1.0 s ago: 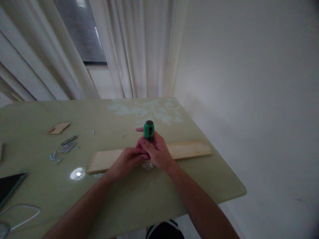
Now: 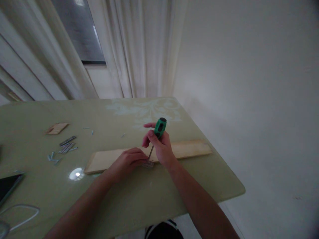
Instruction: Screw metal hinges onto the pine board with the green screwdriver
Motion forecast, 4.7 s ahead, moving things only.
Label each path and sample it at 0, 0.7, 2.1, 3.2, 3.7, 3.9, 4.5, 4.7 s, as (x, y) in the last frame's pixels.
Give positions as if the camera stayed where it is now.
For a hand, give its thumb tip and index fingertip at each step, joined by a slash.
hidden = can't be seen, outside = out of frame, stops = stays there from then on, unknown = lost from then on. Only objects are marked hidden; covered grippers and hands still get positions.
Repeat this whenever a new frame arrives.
green-handled screwdriver: (157, 136) (163, 132) (153, 139) (142, 142) (141, 138) (138, 138) (144, 138) (146, 138)
right hand: (148, 131)/(145, 127) (157, 124)/(154, 123) (142, 135)/(143, 133) (134, 145)/(143, 143) (137, 142)/(139, 134) (136, 144)/(138, 134) (145, 140)/(141, 136) (146, 139)/(141, 135)

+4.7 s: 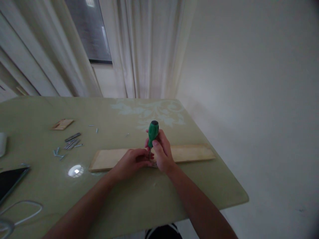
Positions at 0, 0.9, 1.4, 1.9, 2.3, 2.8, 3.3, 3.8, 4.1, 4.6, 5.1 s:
green-handled screwdriver: (152, 139) (156, 137) (168, 133) (169, 133) (169, 133) (154, 144) (152, 145) (151, 144) (153, 143) (151, 148) (151, 148)
small metal hinge: (153, 165) (154, 165) (152, 164) (151, 161) (143, 156) (138, 153) (140, 149) (140, 146) (142, 145) (144, 142) (147, 139)
left hand: (153, 163)/(151, 163) (151, 161)/(153, 159) (149, 160)/(151, 163) (148, 155)/(150, 157) (141, 147)/(142, 147) (137, 145)/(140, 146) (137, 143)/(138, 144) (136, 144)/(138, 145) (136, 143)/(139, 143) (137, 141)/(136, 140) (140, 143)/(138, 142)
right hand: (153, 140)/(147, 136) (156, 137)/(152, 127) (171, 128)/(168, 120) (171, 127)/(168, 122) (171, 127)/(167, 124) (143, 144)/(148, 139) (140, 150)/(146, 143) (140, 148)/(145, 143) (142, 142)/(145, 144) (145, 147)/(144, 145) (148, 145)/(147, 143)

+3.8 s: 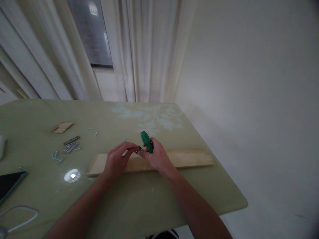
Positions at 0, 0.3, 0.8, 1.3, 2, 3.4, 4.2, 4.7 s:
green-handled screwdriver: (150, 148) (152, 147) (150, 151) (150, 151) (163, 140) (166, 135) (159, 136) (151, 137)
small metal hinge: (140, 150) (141, 149) (143, 145) (146, 143) (148, 139) (104, 141) (97, 142) (91, 142)
left hand: (135, 148)/(137, 148) (135, 147)/(138, 146) (136, 145)/(135, 143) (139, 147)/(137, 146) (120, 141)/(122, 140) (102, 138)/(101, 138) (106, 140)/(111, 142) (132, 142)/(134, 136)
right hand: (139, 152)/(144, 146) (141, 146)/(144, 147) (144, 150)/(143, 149) (146, 149)/(146, 147) (152, 137)/(153, 140) (164, 130)/(165, 135) (160, 133)/(160, 136) (159, 132)/(154, 135)

